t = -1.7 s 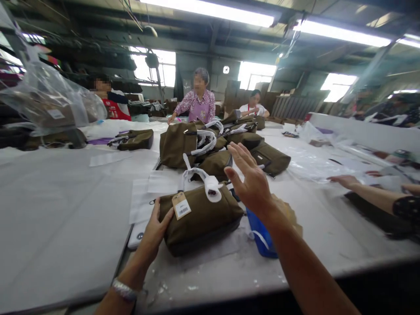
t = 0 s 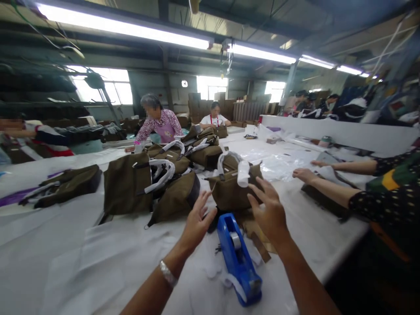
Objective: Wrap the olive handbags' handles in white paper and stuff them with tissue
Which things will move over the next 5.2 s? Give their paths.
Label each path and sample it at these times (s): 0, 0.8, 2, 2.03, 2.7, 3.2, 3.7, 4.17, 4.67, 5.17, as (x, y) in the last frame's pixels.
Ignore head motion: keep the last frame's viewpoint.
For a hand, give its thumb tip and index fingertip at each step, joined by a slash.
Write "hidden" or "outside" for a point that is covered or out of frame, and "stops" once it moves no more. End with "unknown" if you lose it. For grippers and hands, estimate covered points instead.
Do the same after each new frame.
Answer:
olive handbag with open zipper: (128, 185) (127, 186) outside outside outside outside (153, 307) outside outside outside
dark shoulder strap with metal clasps: hidden hidden hidden hidden hidden hidden hidden outside (68, 304) outside
left hand: (215, 207)/(209, 191) (176, 257)/(182, 255) outside/(93, 305) outside/(93, 307) (81, 288)/(67, 314) outside outside outside/(117, 304) (66, 274)/(76, 266) outside/(142, 310)
right hand: (250, 193)/(248, 184) (161, 169)/(163, 171) (169, 302)/(155, 255) (171, 311)/(154, 261) outside outside outside outside outside outside

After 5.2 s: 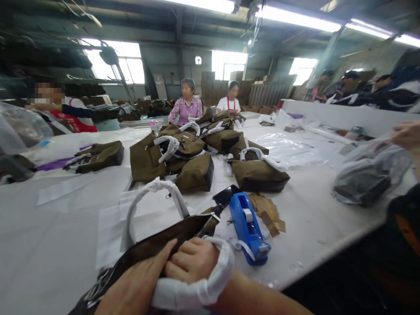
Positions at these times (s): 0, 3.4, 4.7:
olive handbag with open zipper: (161, 258) (182, 273) (190, 277)
left hand: (156, 288)/(175, 250) outside unknown
right hand: (164, 278)/(166, 271) (177, 266)/(171, 272) (176, 244)/(177, 249)

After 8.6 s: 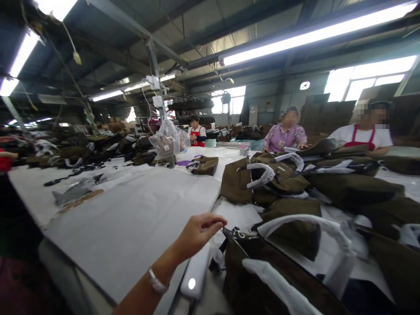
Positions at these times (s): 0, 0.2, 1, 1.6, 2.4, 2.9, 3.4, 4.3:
large white tissue sheet: (135, 227) (135, 227) (135, 227) (135, 227) (139, 217) (137, 214) (124, 249) (152, 254)
left hand: (222, 224)/(226, 224) (179, 239)/(182, 235) (175, 262)/(167, 241) (173, 257)/(171, 240) (163, 243)/(163, 236) (153, 238)/(155, 240) (174, 272)/(180, 272) (118, 230)/(102, 231)

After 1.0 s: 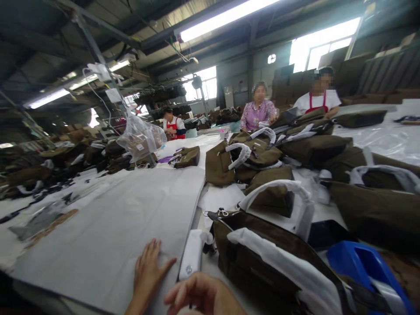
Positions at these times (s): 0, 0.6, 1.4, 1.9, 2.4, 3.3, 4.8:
large white tissue sheet: (118, 236) (118, 236) (113, 228) (108, 227) (94, 269) (145, 257) (133, 275)
left hand: (170, 257)/(159, 241) (167, 254)/(162, 239) (153, 245)/(153, 237) (140, 244)/(144, 244) (165, 269)/(173, 266) (101, 246)/(83, 252) (160, 218)/(151, 210)

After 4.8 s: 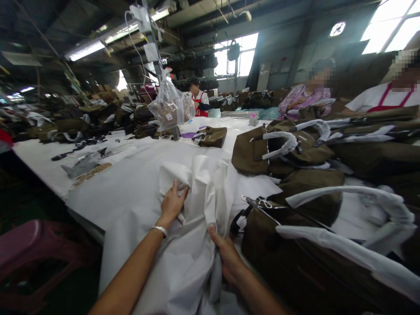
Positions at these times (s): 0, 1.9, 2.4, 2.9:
large white tissue sheet: (174, 236) hidden (172, 202) (174, 208)
large white tissue sheet: (108, 192) (108, 192) (205, 193) (208, 191)
right hand: (212, 224)/(206, 221) (194, 221)/(208, 204) (183, 223)/(180, 211) (187, 228)/(180, 220)

